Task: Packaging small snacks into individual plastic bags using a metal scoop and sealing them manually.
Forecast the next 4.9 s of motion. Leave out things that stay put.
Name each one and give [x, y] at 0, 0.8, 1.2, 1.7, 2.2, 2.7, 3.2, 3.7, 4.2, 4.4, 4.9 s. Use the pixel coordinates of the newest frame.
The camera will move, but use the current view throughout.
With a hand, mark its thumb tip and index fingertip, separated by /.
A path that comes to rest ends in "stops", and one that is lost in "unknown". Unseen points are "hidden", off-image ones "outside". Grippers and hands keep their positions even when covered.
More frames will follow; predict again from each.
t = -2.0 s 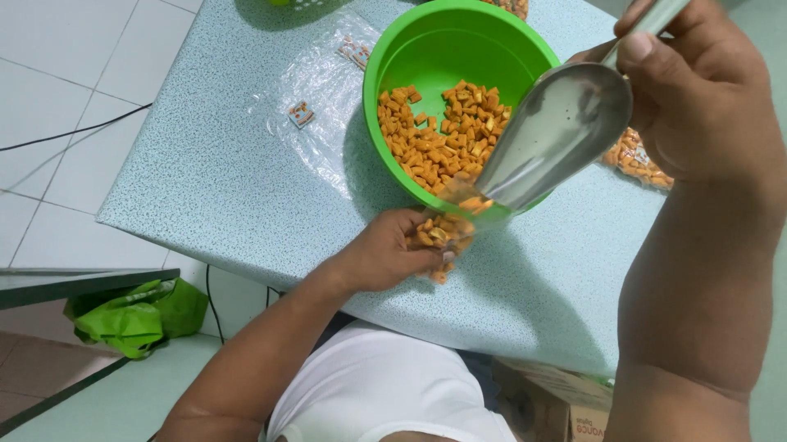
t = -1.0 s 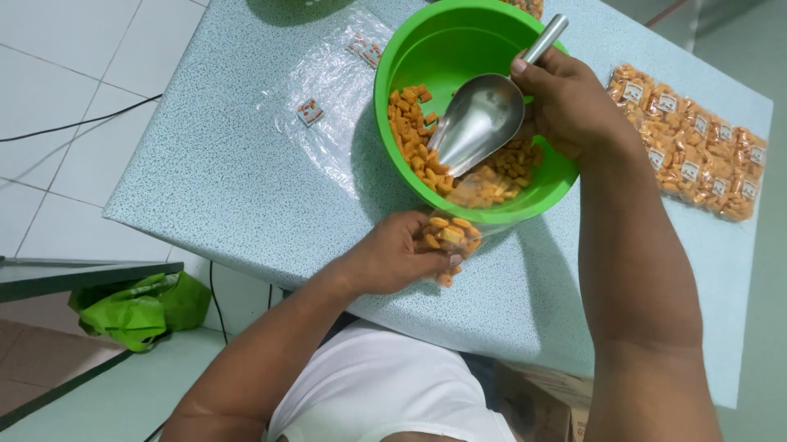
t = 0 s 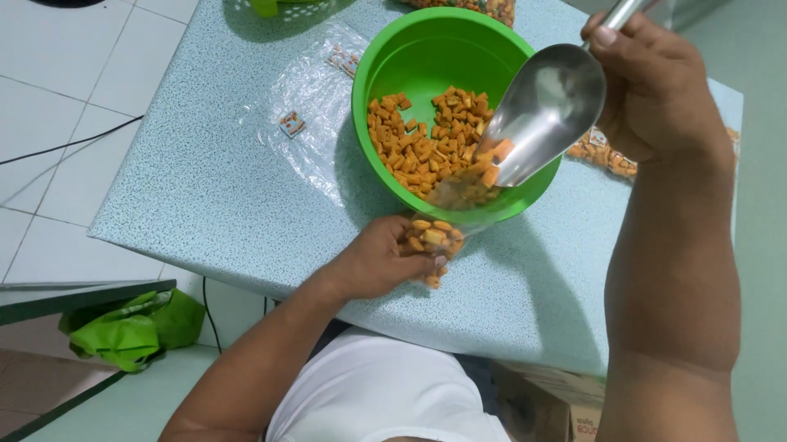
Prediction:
metal scoop: [550, 104] [496, 121] [474, 130] stops
small clear bag of orange snacks: [437, 238] [437, 238] [462, 249] [527, 261] [557, 266] [516, 270] [510, 280] [523, 271] [531, 273] [528, 272] [528, 282]
left hand: [444, 267]/[449, 254] [444, 265]/[452, 250] [469, 281]/[483, 241] [516, 290]/[531, 235] [538, 308]/[545, 241] [515, 297]/[532, 262] [509, 285]/[522, 257] [519, 251]/[530, 246] [527, 253]/[539, 250] [522, 258]/[530, 247] [514, 269]/[517, 237]
right hand: [595, 37]/[587, 40] [549, 97]/[567, 86] [646, 155]/[673, 159] [560, 269]/[561, 267] [576, 259]/[585, 254] [554, 274]/[544, 257] [543, 278]/[541, 273] [536, 280]/[542, 277] [553, 274]/[554, 266] [550, 272]/[547, 268] [558, 282]/[577, 273]

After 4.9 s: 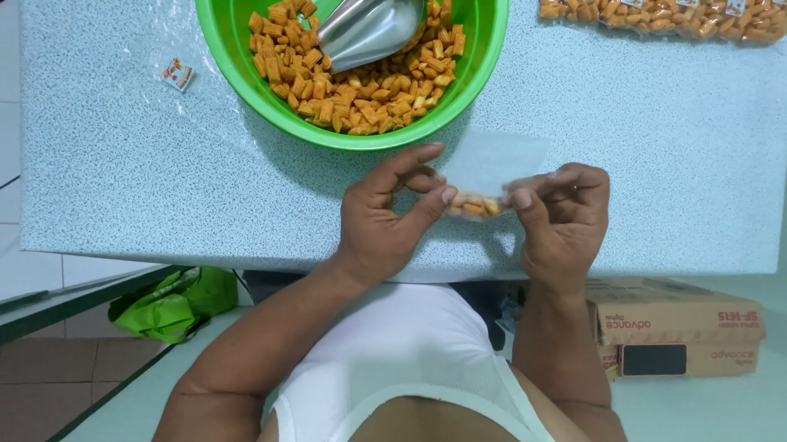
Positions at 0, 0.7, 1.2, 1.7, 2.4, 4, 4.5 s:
small clear bag of orange snacks: [477, 201] [466, 209] [474, 191] [491, 168] outside outside outside
green plastic bowl of snacks: [353, 20] [353, 20] [353, 20] [353, 20] [353, 20] [353, 20] outside
left hand: [450, 192]/[444, 151] [460, 235]/[453, 180] [461, 219]/[466, 180] [484, 190]/[484, 160] [465, 181]/[473, 162] [324, 162]/[297, 157] [320, 106]/[239, 51]
right hand: [521, 193]/[544, 176] [481, 221]/[495, 188] [479, 216]/[479, 179] [491, 181]/[496, 162] outside outside outside

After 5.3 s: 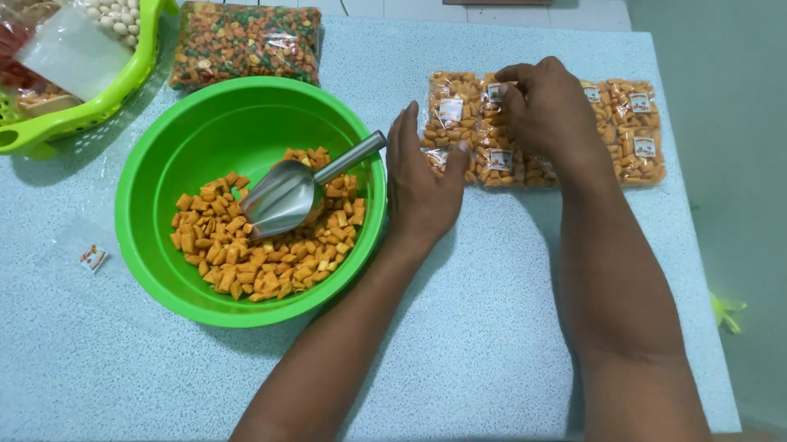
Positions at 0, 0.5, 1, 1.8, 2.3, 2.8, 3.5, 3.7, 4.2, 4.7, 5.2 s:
empty clear bag with label: [90, 255] [90, 255] [90, 255] [90, 255] [79, 275] [66, 297] [131, 339] [194, 329] [219, 353] [223, 367] [218, 370]
left hand: [459, 148]/[412, 106] [453, 134]/[419, 98] [456, 139]/[423, 99] [483, 314]/[472, 237] [95, 316]/[71, 267] [25, 317]/outside outside [102, 413]/[24, 332] [170, 352]/[180, 315] [153, 367]/[187, 369] [163, 373]/[181, 381]
right hand: [503, 82]/[500, 78] [489, 87]/[487, 88] [488, 85]/[488, 89] [494, 61]/[505, 22] unknown

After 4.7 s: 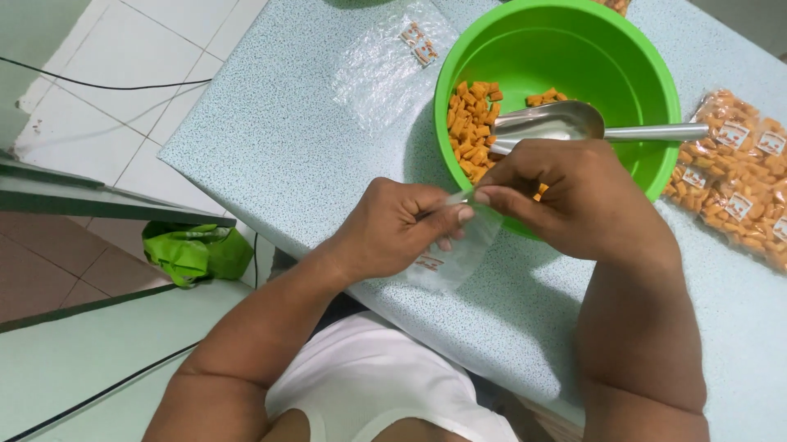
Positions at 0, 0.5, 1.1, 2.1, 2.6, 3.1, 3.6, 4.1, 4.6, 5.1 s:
empty clear bag with label: [451, 243] [450, 243] [449, 253] [453, 257] [454, 261] [452, 255] [446, 258] [450, 264] [452, 272] [444, 273]
left hand: [467, 217]/[465, 231] [459, 225]/[453, 237] [461, 241]/[456, 246] [463, 246]/[470, 237] [464, 241]/[475, 229] [461, 242]/[470, 235] [460, 240]/[461, 229] [459, 252]/[462, 247] [454, 258]/[458, 268] [458, 264]/[461, 270]
right hand: [482, 199]/[484, 194] [475, 202]/[473, 193] [484, 224]/[469, 182] [464, 220]/[478, 214] [469, 230]/[479, 225] [479, 265]/[485, 188] [483, 246]/[470, 237] [475, 247]/[476, 241] [480, 254]/[476, 252] [469, 250]/[458, 236]

